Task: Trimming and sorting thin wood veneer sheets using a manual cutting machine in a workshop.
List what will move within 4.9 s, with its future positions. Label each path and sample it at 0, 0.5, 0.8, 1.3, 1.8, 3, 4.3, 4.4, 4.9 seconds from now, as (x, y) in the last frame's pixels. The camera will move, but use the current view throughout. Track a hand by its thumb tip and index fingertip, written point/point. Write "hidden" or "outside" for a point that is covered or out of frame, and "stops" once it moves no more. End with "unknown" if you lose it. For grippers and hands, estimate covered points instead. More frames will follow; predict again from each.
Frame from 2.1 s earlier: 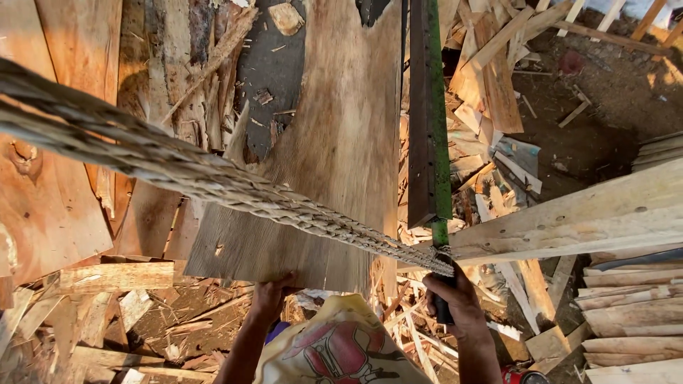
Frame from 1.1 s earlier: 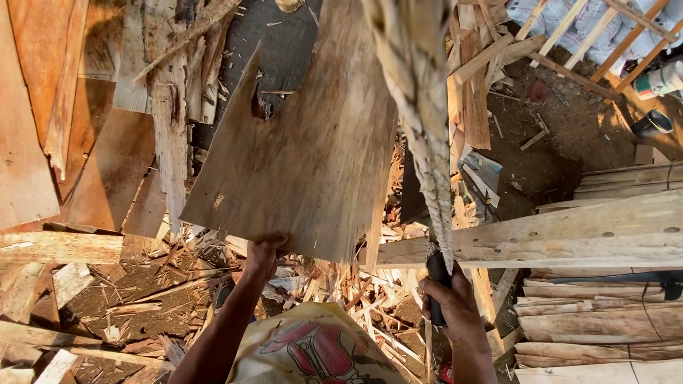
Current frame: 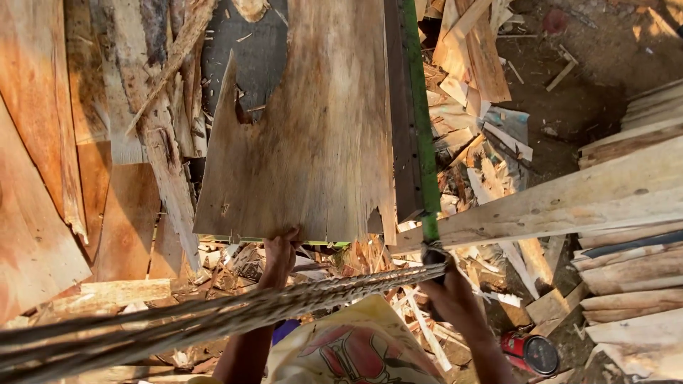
large wood veneer sheet: (315, 128) (321, 133) (317, 129) (311, 135) (312, 130) (313, 133) (290, 202) (292, 198) (288, 189)
green cutter blade lever with black handle: (413, 128) (422, 144) (479, 176) (425, 266) (414, 236) (465, 266) (291, 273) stops
left hand: (295, 227)/(280, 217) (298, 227)/(288, 221) (288, 223)/(295, 223) (277, 216)/(286, 219) (286, 222)/(291, 221) (287, 226)/(287, 224) (233, 331)/(188, 329) (233, 331)/(199, 312) (239, 312)/(253, 278)
right hand: (418, 278)/(430, 255) (396, 280)/(412, 261) (416, 285)/(421, 261) (410, 278)/(421, 255) (411, 273)/(424, 251) (414, 277)/(422, 253) (366, 261)/(368, 258) (368, 256)/(370, 253) (324, 235)/(363, 206)

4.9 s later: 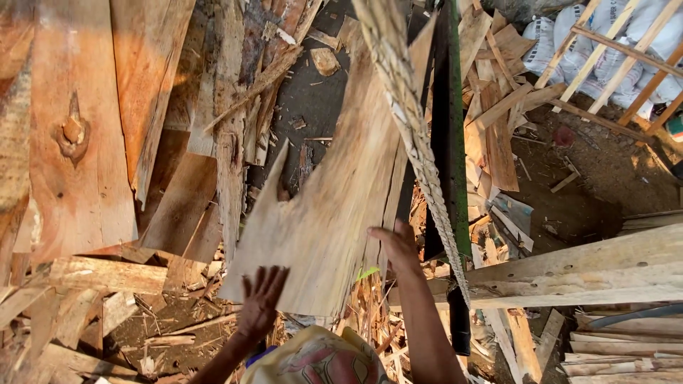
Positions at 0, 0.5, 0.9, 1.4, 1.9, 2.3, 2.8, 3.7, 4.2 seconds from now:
large wood veneer sheet: (339, 192) (323, 150) (343, 168) (333, 182) (342, 182) (342, 173) (356, 186) (367, 191) (362, 180)
green cutter blade lever with black handle: (450, 160) (450, 160) (450, 160) (450, 160) (450, 160) (454, 152) (464, 163) (466, 159) (442, 165)
left hand: (262, 297)/(284, 267) (351, 285)/(351, 276) (286, 309)/(292, 301) (273, 274)/(279, 277) (293, 274)/(300, 272) (296, 284)/(295, 283) (320, 305)/(311, 275) (329, 272)/(333, 272) (323, 273)/(325, 268)
right hand: (369, 230)/(400, 219) (258, 166)/(282, 160) (368, 289)/(382, 269) (403, 304)/(411, 294) (426, 302)/(431, 295) (458, 302)/(448, 286) (436, 305)/(439, 284) (452, 297)/(460, 275) (418, 304)/(427, 285)

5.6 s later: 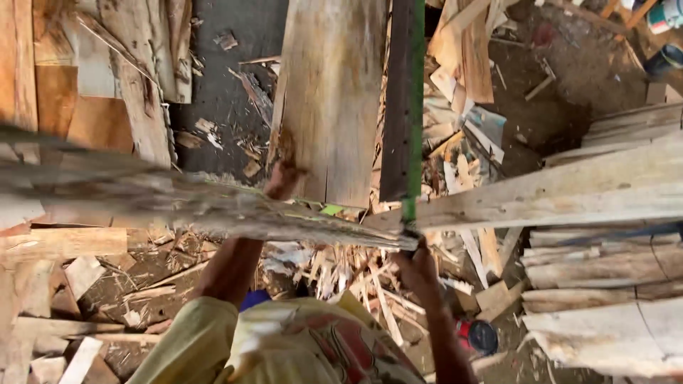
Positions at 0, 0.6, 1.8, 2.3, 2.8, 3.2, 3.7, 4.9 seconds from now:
large wood veneer sheet: (333, 96) (337, 78) (304, 133) (295, 144) (292, 139) (282, 135) (268, 133) (283, 133)
green cutter blade lever with black handle: (404, 112) (413, 117) (415, 146) stops
small forked veneer piece: hidden hidden hidden hidden hidden (360, 269) (471, 217) (198, 89)
left hand: (308, 164)/(299, 150) (312, 145)/(314, 144) (288, 202)/(284, 197) (257, 235)/(257, 231) (257, 231)/(255, 214) (258, 233)/(262, 217) (238, 236)/(250, 226) (316, 176)/(294, 150)
right hand: (393, 255)/(407, 234) (402, 252)/(410, 244) (437, 252)/(413, 246) (340, 224)/(339, 226) (327, 233)/(340, 235) (380, 276)/(379, 274) (478, 281)/(484, 271) (331, 222)/(335, 216)

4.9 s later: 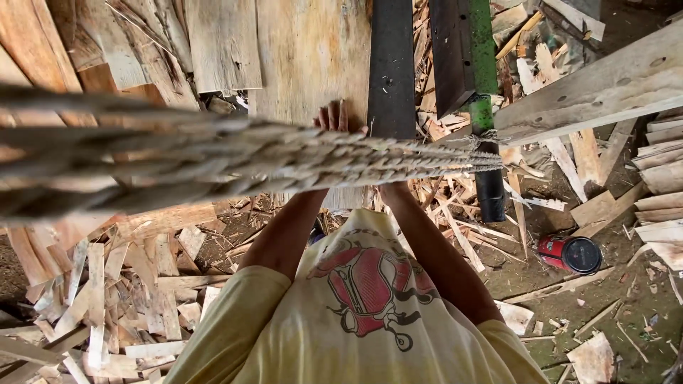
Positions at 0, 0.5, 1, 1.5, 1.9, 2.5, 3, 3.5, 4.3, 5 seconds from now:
large wood veneer sheet: (315, 75) (309, 85) (310, 61) (317, 43) (307, 70) (247, 102) (254, 80) (237, 109) (113, 183) outside
left hand: (357, 118)/(329, 92) (362, 127)/(337, 101) (369, 131)/(340, 104) (370, 142)/(339, 110) (356, 152)/(349, 118) (209, 157)/(215, 153) (224, 174)/(213, 154) (193, 186)/(163, 158) unknown
right hand: (378, 167)/(383, 160) (379, 179)/(385, 166) (364, 187)/(368, 170) (371, 212)/(368, 202) (405, 233)/(415, 212) (344, 165)/(347, 146) (346, 156)/(351, 148) (324, 163)/(326, 144) (275, 146)/(298, 102) outside

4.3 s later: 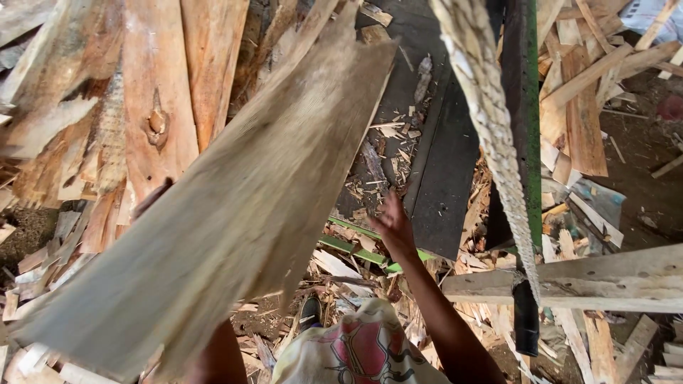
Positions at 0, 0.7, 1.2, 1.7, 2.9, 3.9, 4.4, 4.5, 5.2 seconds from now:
large wood veneer sheet: (251, 192) (115, 218) (241, 72) (395, 120) (419, 153) (432, 157) (427, 161) stops
right hand: (368, 211)/(390, 187) (242, 108)/(260, 102) (293, 10)/(304, 7) (399, 187)/(424, 165) (462, 291)/(455, 287) (459, 301)/(456, 294) (450, 300)/(449, 293) (452, 299)/(450, 291) (448, 294)/(443, 290)

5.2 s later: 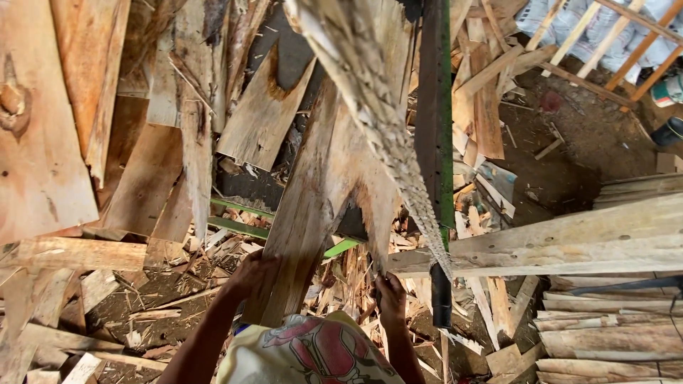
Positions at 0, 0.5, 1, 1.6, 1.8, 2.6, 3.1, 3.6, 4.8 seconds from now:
large wood veneer sheet: (347, 149) (342, 152) (356, 138) (359, 130) (363, 134) (364, 146) (355, 141) (364, 123) (361, 131)
green cutter blade lever with black handle: (435, 139) (435, 139) (435, 149) (450, 151) (453, 156) (444, 159) (433, 146) (428, 143) (434, 149)
left hand: (268, 258)/(281, 257) (287, 255)/(288, 245) (298, 243)/(297, 240) (289, 255)/(295, 253) (298, 264)/(296, 255) (302, 259)/(300, 246) (282, 265)/(295, 265) (299, 226)/(317, 229) (314, 219)/(318, 229)
right hand: (378, 277)/(374, 274) (392, 275)/(395, 265) (416, 282)/(427, 264) (423, 276)/(433, 251) (421, 276)/(433, 256) (419, 276)/(431, 255) (416, 275)/(423, 261) (413, 270)/(424, 255) (422, 272)/(427, 264)

